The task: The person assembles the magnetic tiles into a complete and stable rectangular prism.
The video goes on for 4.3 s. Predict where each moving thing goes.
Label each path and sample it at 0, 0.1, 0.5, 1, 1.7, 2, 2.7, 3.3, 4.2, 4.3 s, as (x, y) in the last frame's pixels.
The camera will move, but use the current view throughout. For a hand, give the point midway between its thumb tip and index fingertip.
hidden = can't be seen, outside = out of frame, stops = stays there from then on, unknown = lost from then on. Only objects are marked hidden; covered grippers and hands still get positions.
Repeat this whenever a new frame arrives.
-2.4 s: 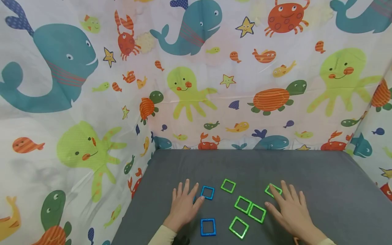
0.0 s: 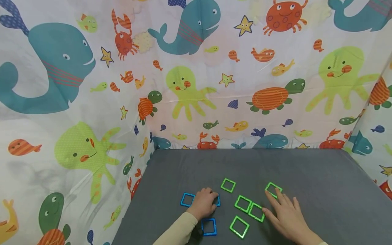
blue square magnetic tile: (214, 201) (214, 201) (214, 201) (214, 200) (214, 200) (214, 200) (214, 200) (214, 200) (222, 200) (222, 201)
left hand: (218, 198) (218, 199) (218, 199) (218, 198) (218, 198) (218, 198) (218, 198) (218, 199) (227, 201) (227, 201)
right hand: (262, 199) (262, 199) (262, 198) (260, 194) (244, 199) (242, 204) (242, 205) (241, 203) stops

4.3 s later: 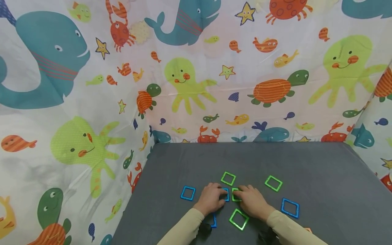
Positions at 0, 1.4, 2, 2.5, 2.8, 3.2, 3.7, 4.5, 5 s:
left hand: (227, 195) (228, 195) (228, 195) (223, 190) (211, 186) (201, 190) (197, 194) (195, 194) (198, 188)

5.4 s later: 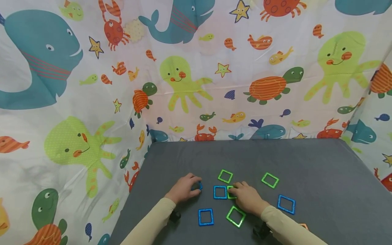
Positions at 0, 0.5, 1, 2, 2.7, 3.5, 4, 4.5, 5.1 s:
blue square magnetic tile: (197, 186) (203, 185) (210, 188) stops
left hand: (202, 184) (207, 184) (213, 188) (216, 188) (215, 189) (214, 182) stops

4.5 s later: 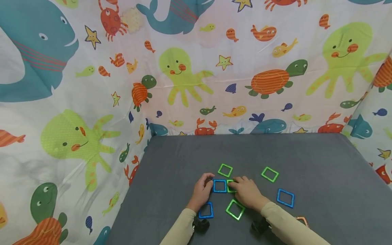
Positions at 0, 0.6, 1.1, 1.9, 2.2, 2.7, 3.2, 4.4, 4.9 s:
right hand: (234, 186) (231, 181) (225, 173) (222, 172) (222, 171) (222, 171) (225, 165) (220, 170) (220, 171)

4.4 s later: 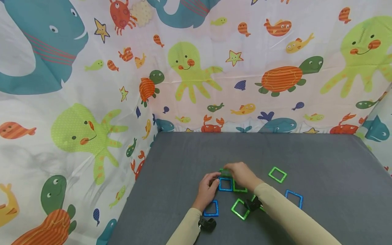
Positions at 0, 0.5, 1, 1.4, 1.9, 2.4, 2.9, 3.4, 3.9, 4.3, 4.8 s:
right hand: (227, 168) (226, 169) (225, 170) (225, 170) (227, 168) (248, 166) (273, 171) (276, 176) (275, 177) (275, 173) (275, 169)

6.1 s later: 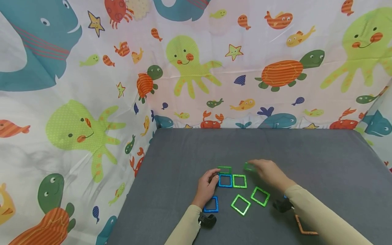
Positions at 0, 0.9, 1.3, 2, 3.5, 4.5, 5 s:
green square magnetic tile: (251, 167) (241, 170) stops
right hand: (252, 163) (243, 167) stops

